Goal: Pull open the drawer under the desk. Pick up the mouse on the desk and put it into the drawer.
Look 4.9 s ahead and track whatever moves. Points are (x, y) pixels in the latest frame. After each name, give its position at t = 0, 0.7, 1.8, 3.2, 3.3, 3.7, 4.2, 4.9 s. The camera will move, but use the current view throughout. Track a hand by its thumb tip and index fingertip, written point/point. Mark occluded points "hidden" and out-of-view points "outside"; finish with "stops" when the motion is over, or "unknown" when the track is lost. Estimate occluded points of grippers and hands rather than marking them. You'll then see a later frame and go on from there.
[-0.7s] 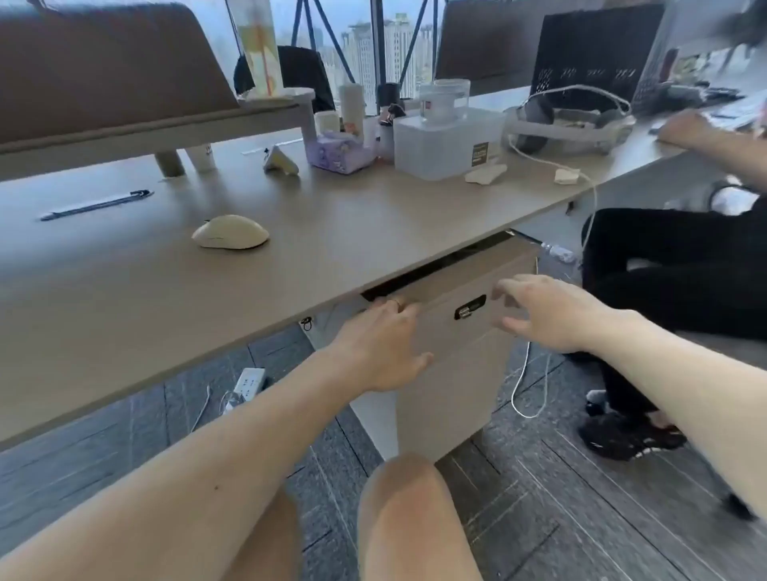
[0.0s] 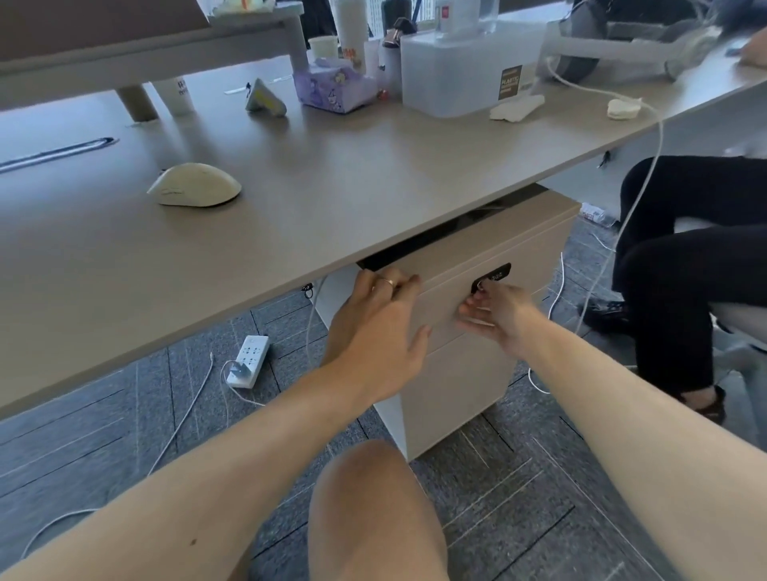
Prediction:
beige drawer with black lock: (485, 285) (505, 311) (522, 346) (532, 366) stops
cream computer mouse: (194, 186) (194, 186) (194, 186) (194, 186) (191, 189) (192, 181) (293, 215) (530, 265)
left hand: (428, 324)/(418, 278) (452, 314)/(420, 285) (479, 370)/(419, 288) (115, 256)/(107, 226) (115, 255)/(108, 225) (120, 255)/(110, 224) (147, 275)/(135, 245) (468, 344)/(433, 260)
right hand: (481, 285)/(474, 295) (523, 318)/(515, 321) (632, 406)/(618, 415) (160, 205)/(151, 153) (163, 206)/(149, 165) (173, 193)/(153, 170) (282, 240)/(249, 203) (522, 294)/(507, 246)

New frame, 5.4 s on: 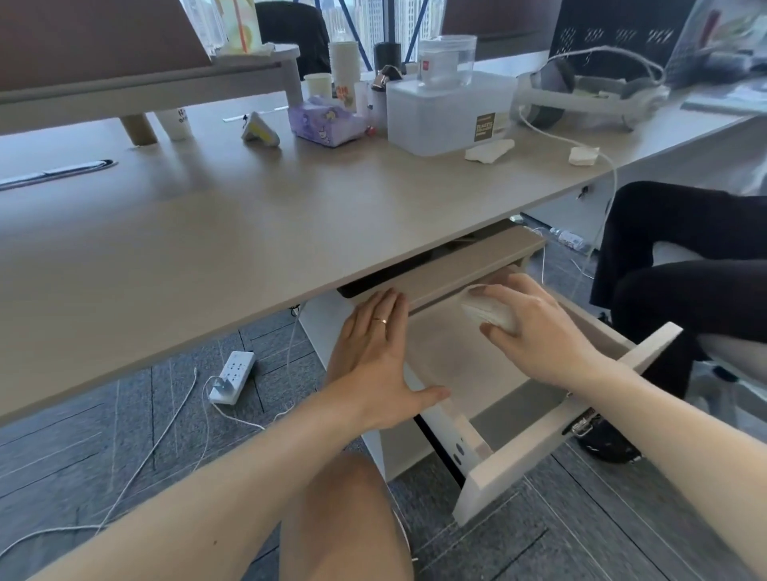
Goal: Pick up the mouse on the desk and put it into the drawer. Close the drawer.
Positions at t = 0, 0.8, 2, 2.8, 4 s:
beige drawer with black lock: (527, 393) (527, 393) (523, 381) (494, 347) (463, 319)
cream computer mouse: (494, 309) (477, 332) (495, 346) (495, 346) hidden
left hand: (451, 385)/(401, 288) (450, 385)/(403, 288) (456, 389)/(403, 289) (466, 391)/(407, 288) (372, 346)/(403, 305)
right hand: (486, 330)/(471, 292) (477, 350)/(467, 316) (554, 371)/(638, 333) (516, 318)/(564, 316) (464, 293)/(487, 280)

